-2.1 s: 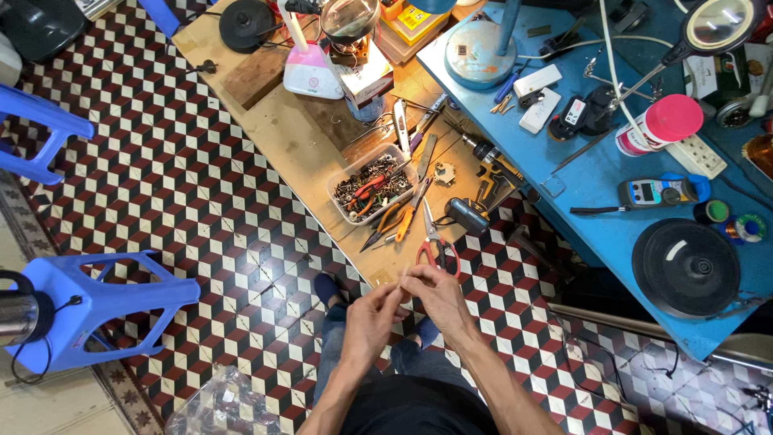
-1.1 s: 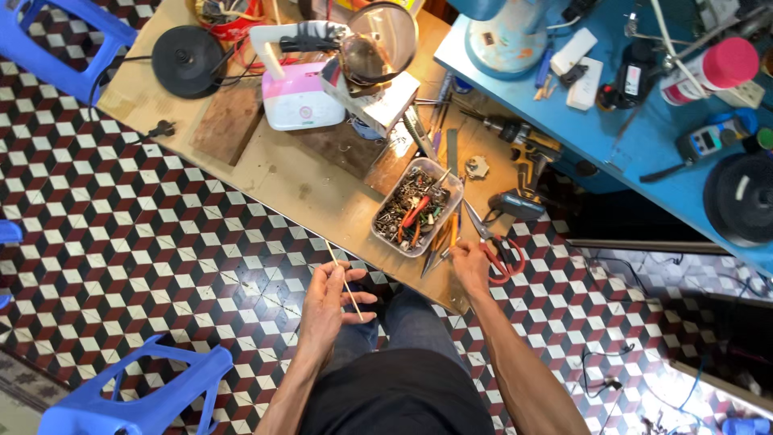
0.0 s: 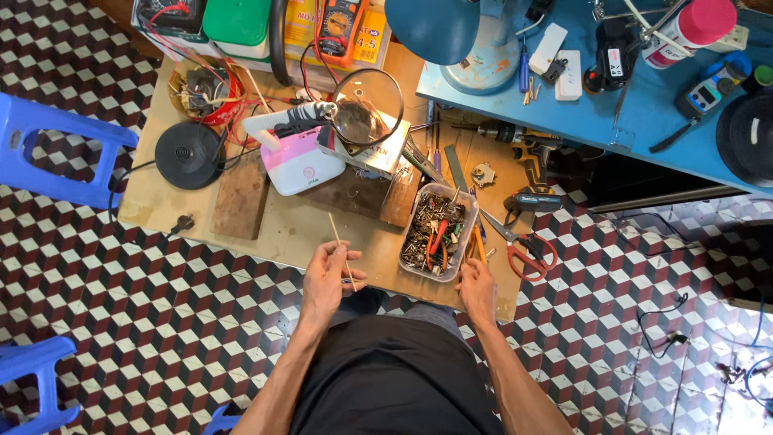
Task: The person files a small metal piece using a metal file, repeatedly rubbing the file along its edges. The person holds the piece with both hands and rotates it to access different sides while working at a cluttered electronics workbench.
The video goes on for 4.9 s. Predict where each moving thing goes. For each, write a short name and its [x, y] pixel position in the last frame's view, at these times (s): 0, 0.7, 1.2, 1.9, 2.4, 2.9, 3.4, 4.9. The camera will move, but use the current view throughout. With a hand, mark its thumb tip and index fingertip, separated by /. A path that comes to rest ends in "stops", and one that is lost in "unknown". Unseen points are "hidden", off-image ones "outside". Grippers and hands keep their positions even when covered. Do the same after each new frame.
thin wooden stick: [342, 251] [376, 258] [380, 255] [382, 222] [402, 220] [419, 222] [420, 213] [417, 210]
green utility knife: [419, 161] [449, 154] [477, 149] [518, 268] [528, 285] [480, 234] [489, 218] [469, 191]
left hand: [339, 248]/[347, 245] [372, 252]/[385, 247] [380, 253]/[386, 251] [375, 223]/[377, 221] [396, 218]/[395, 208] [421, 224]/[416, 195] [412, 206]/[412, 204] [406, 218]/[407, 209]
right hand: [464, 266]/[467, 262] [431, 159]/[445, 141] [469, 168]/[489, 147] [536, 282]/[538, 282] [516, 321]/[516, 283] [459, 242]/[463, 241] [462, 225]/[467, 221] [444, 203]/[450, 199]

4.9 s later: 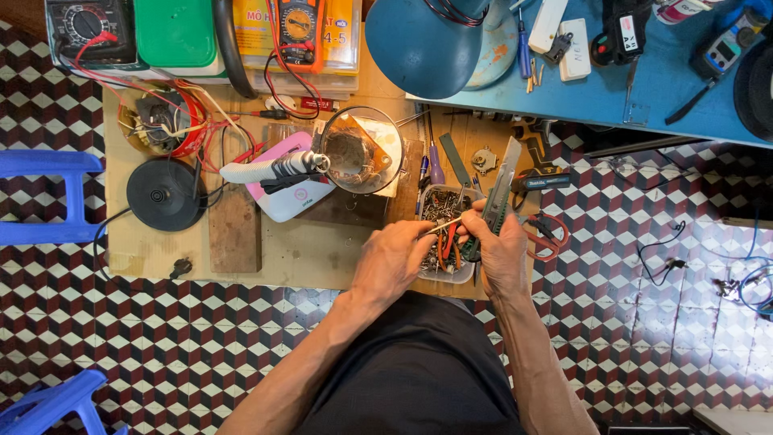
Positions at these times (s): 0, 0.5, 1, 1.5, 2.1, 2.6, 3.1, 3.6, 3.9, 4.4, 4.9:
thin wooden stick: [440, 226] [433, 249] [440, 257] [439, 254] [437, 254] [434, 252] [425, 246] [414, 240] [416, 240] [412, 246] [404, 251]
green utility knife: [496, 199] [479, 197] [467, 206] [480, 217] [482, 244] [460, 231] [439, 244] [420, 247] [421, 246] [417, 248] [412, 250]
left hand: [430, 241]/[429, 227] [430, 243]/[448, 239] [440, 250]/[446, 245] [440, 248]/[445, 241] [439, 249]/[442, 244] [437, 251]/[439, 242] [421, 258]/[423, 249] [409, 242]/[418, 252] [411, 244]/[408, 262] [408, 250]/[407, 259] [404, 253]/[406, 253]
right hand: [469, 214]/[474, 206] [458, 208]/[463, 201] [448, 212]/[453, 205] [496, 206]/[470, 203] [488, 229]/[483, 207] [462, 235]/[464, 211] [438, 253]/[444, 212] [421, 262]/[427, 219] [420, 264]/[425, 224] [417, 265]/[417, 230] [413, 268]/[410, 236]

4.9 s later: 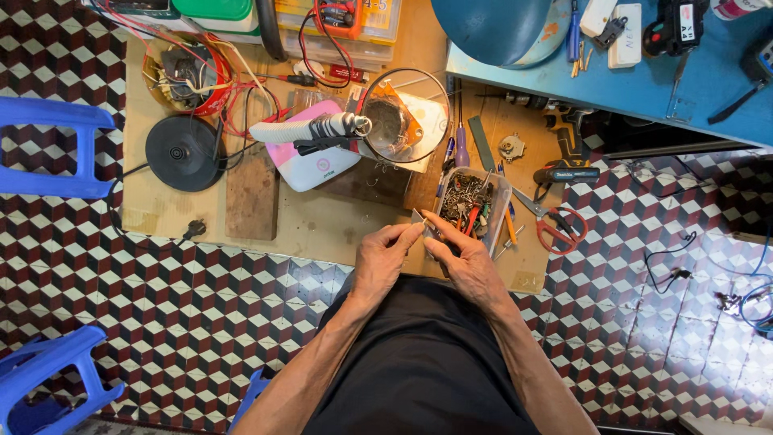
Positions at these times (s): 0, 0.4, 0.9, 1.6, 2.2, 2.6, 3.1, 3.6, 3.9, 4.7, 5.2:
thin wooden stick: [419, 227] [419, 227] [341, 192] [245, 148] [230, 104] [220, 106] [221, 103] [222, 95] [230, 96] [241, 95] [237, 95]
green utility knife: [428, 226] [426, 226] [415, 244] [276, 243] [223, 119] [217, 115] [220, 109] [239, 102] [239, 98] [247, 85] [248, 81]
left hand: [419, 228]/[420, 230] [417, 229]/[418, 231] [409, 243]/[410, 257] [241, 148]/[254, 156] [218, 119]/[236, 111] [210, 119]/[223, 131] [213, 116]/[229, 121] [213, 104]/[232, 100] [220, 103]/[235, 99] [233, 102]/[247, 109] [229, 105]/[243, 94]
right hand: [428, 244]/[426, 213] [427, 243]/[426, 215] [415, 263]/[414, 229] [274, 256]/[286, 231] [220, 132]/[245, 93] [215, 126]/[233, 85] [218, 119]/[235, 85] [234, 112]/[247, 85] [233, 106]/[244, 84] [244, 90]/[255, 76] [241, 88]/[257, 65]

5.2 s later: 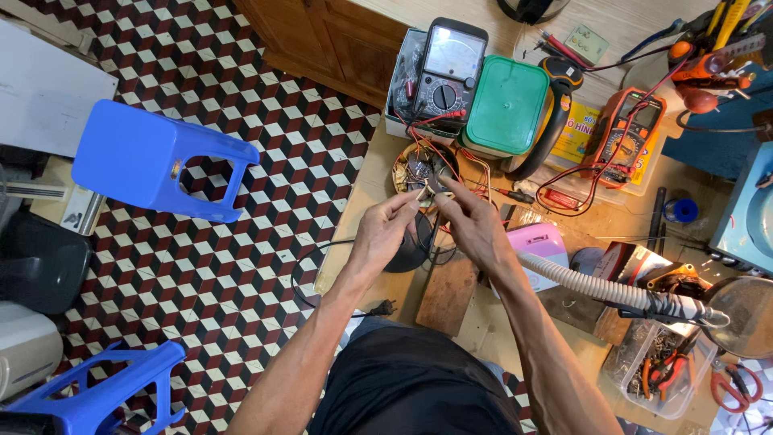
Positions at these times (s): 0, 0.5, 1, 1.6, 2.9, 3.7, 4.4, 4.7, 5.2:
green utility knife: [438, 190] [425, 205] [427, 204] [427, 203] [427, 200] [426, 203] [458, 245] [464, 256] [430, 211]
left hand: [414, 206]/[420, 194] [418, 213]/[417, 227] [420, 208]/[419, 228] [421, 206]/[426, 217] [421, 206]/[425, 208] [420, 205]/[426, 212] [415, 203]/[425, 194] [414, 204]/[422, 197] [418, 211]/[431, 208]
right hand: [439, 200]/[443, 174] [428, 217]/[438, 184] [430, 216]/[443, 185] [430, 215]/[442, 184] [431, 211]/[435, 187] [432, 213]/[434, 190] [434, 206]/[437, 183] [445, 206]/[440, 186] [433, 222]/[442, 183]

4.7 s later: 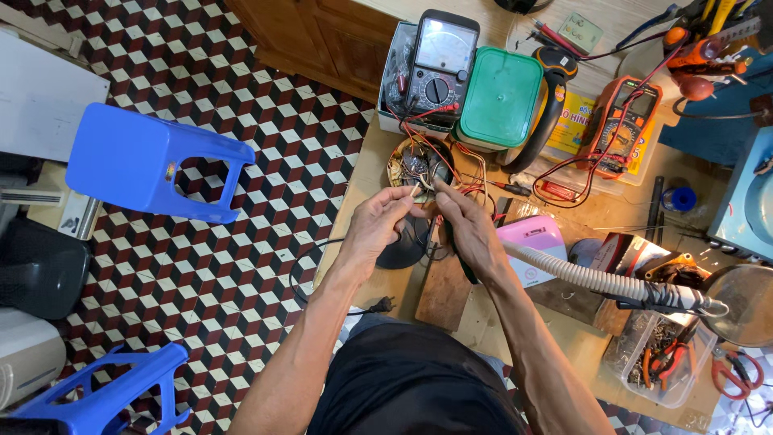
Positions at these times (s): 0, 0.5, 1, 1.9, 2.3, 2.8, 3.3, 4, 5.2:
thin wooden stick: [414, 190] [412, 204] [416, 206] [419, 197] [418, 197] [418, 195] [420, 199] [416, 202] [414, 202]
green utility knife: [459, 251] [424, 206] [427, 205] [428, 201] [425, 199] [425, 194] [438, 203] [426, 204] [423, 205]
left hand: [408, 200]/[416, 192] [411, 206]/[425, 203] [412, 206]/[427, 204] [415, 202]/[422, 199] stops
right hand: [439, 201]/[435, 180] [427, 217]/[436, 178] [430, 217]/[435, 180] [431, 214]/[431, 184] [427, 212]/[426, 186] [428, 205]/[429, 181] [433, 206]/[442, 174] [429, 215]/[433, 179] [427, 216]/[439, 178]

